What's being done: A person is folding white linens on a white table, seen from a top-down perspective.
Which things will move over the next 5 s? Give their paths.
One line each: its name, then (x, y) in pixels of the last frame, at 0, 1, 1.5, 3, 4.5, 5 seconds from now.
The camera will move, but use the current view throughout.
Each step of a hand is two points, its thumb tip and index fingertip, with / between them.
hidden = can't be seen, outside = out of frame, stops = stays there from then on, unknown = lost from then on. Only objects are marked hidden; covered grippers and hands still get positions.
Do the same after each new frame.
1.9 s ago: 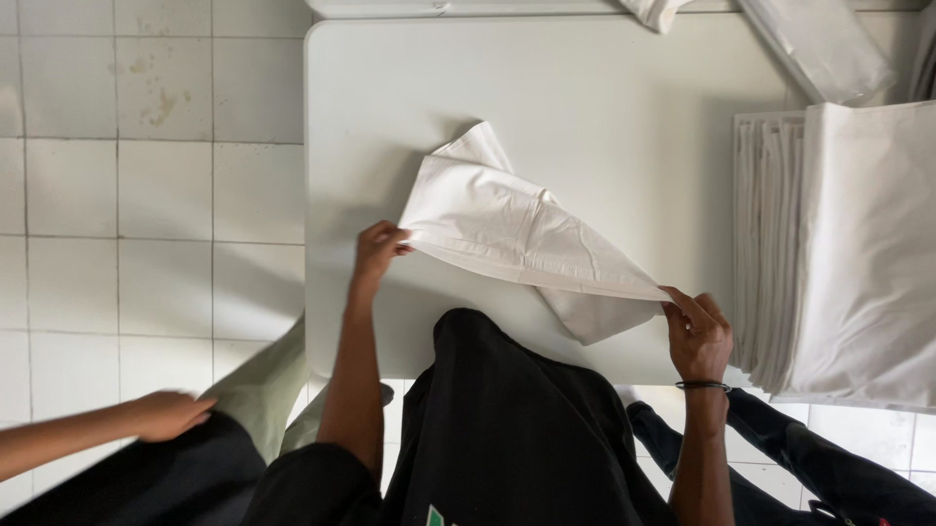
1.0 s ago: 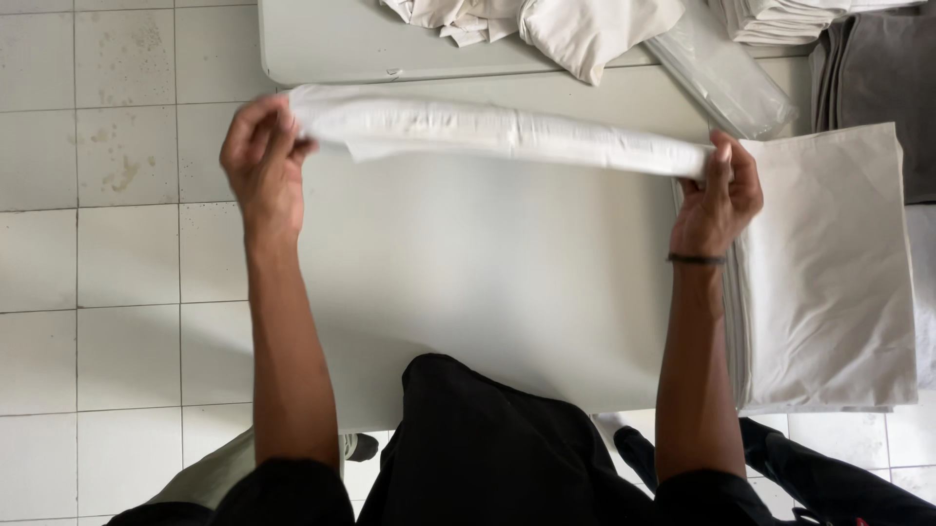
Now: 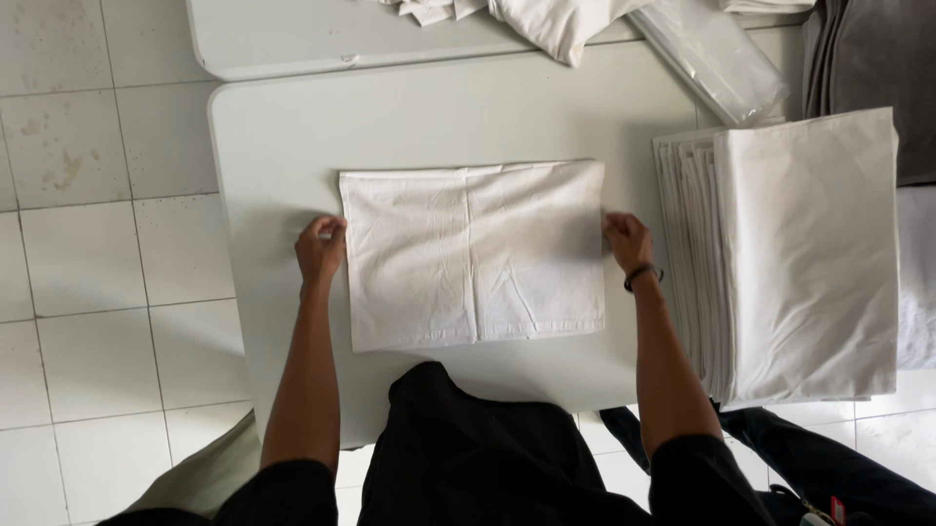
left hand: (344, 219)/(338, 219) (346, 178)/(340, 185) (355, 176)/(342, 185) (461, 207)/(465, 176) (488, 245)/(480, 214) (378, 323)/(363, 295)
right hand: (603, 221)/(606, 217) (592, 168)/(604, 161) (596, 158)/(613, 153) (481, 205)/(480, 178) (486, 245)/(484, 213) (563, 288)/(579, 261)

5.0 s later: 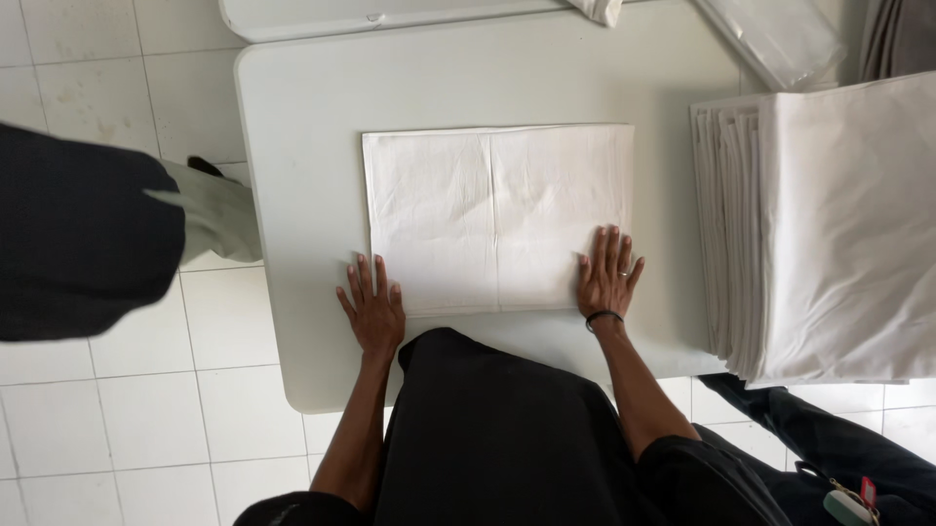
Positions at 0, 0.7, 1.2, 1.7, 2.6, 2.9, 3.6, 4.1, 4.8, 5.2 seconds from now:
white linen cloth: (497, 219) (502, 218) (500, 223) (508, 221) (493, 231) (489, 230) (470, 260) (465, 259) (492, 247) (512, 244)
left hand: (396, 284)/(381, 256) (451, 304)/(437, 273) (421, 262)/(392, 237) (496, 173)/(472, 135) (391, 297)/(385, 310) (382, 293)/(372, 316) (370, 247)/(365, 256) (325, 233)/(317, 234) (413, 198)/(415, 175) (519, 147)/(512, 144)
right hand: (583, 255)/(601, 227) (579, 287)/(597, 258) (609, 252)/(631, 226) (548, 209)/(559, 176) (502, 290)/(510, 255) (406, 327)/(403, 279) (409, 364)/(408, 360) (425, 372)/(422, 368) (528, 304)/(524, 308) (583, 286)/(576, 298)

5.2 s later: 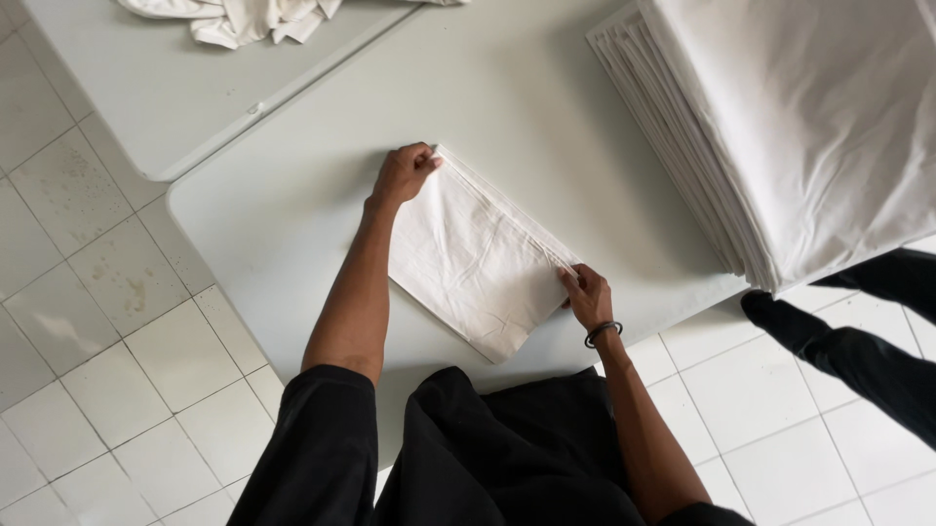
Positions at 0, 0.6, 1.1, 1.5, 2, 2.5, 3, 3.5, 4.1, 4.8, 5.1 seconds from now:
white linen cloth: (475, 256) (473, 250) (471, 251) (455, 229) (453, 235) (454, 231) (450, 231) (464, 234) stops
left hand: (441, 161)/(434, 161) (444, 148)/(436, 149) (406, 226)/(384, 223) (381, 291)/(366, 297) (384, 304)/(374, 310) (387, 314)/(381, 305) (391, 310)/(389, 304) (329, 321)/(338, 326) (425, 330)/(400, 301) (447, 236)/(426, 203) (435, 230)/(410, 202)
right hand: (560, 267)/(562, 278) (568, 263)/(584, 262) (557, 262)/(575, 253) (524, 168)/(545, 139) (551, 287)/(554, 268) (534, 287)/(537, 281) (535, 276)/(538, 276) (552, 274)/(559, 270) (540, 289)/(541, 256) (478, 224)/(475, 192) (481, 214)/(478, 181)

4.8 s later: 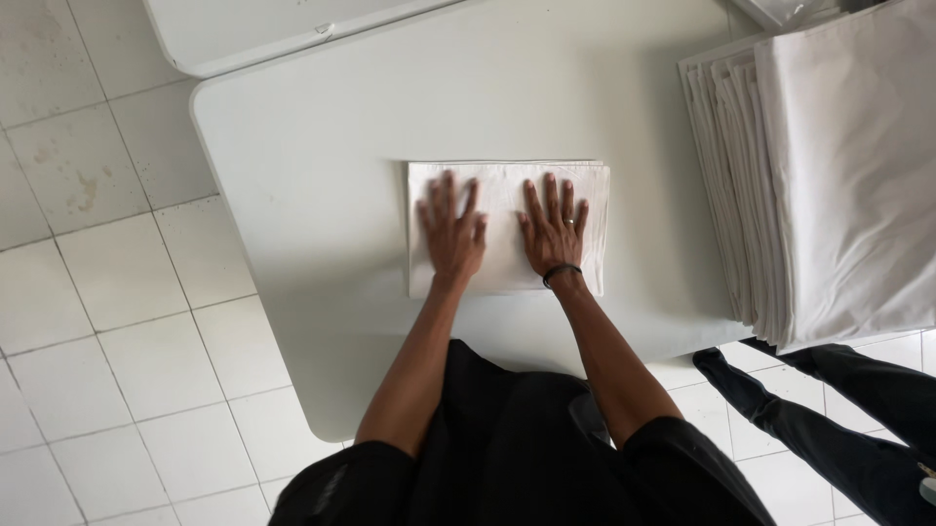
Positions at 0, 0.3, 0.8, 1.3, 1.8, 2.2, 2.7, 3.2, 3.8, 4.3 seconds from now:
white linen cloth: (506, 226) (505, 226) (503, 234) (503, 231) (502, 238) (501, 250) (499, 255) (495, 259) (493, 274) (481, 285)
left hand: (484, 217)/(476, 178) (479, 208)/(462, 173) (467, 268)/(459, 232) (441, 280)/(398, 254) (413, 284)/(414, 290) (413, 304)/(412, 309) (424, 305)/(413, 310) (414, 311)/(407, 315) (421, 316)/(413, 326) (393, 295)/(389, 298)
right hand: (521, 213)/(526, 181) (526, 204)/(532, 171) (522, 265)/(526, 230) (560, 266)/(606, 242) (590, 274)/(584, 284) (584, 287)/(581, 296) (580, 294)/(580, 299) (577, 299)/(578, 301) (578, 288)/(584, 298) (571, 280)/(582, 281)

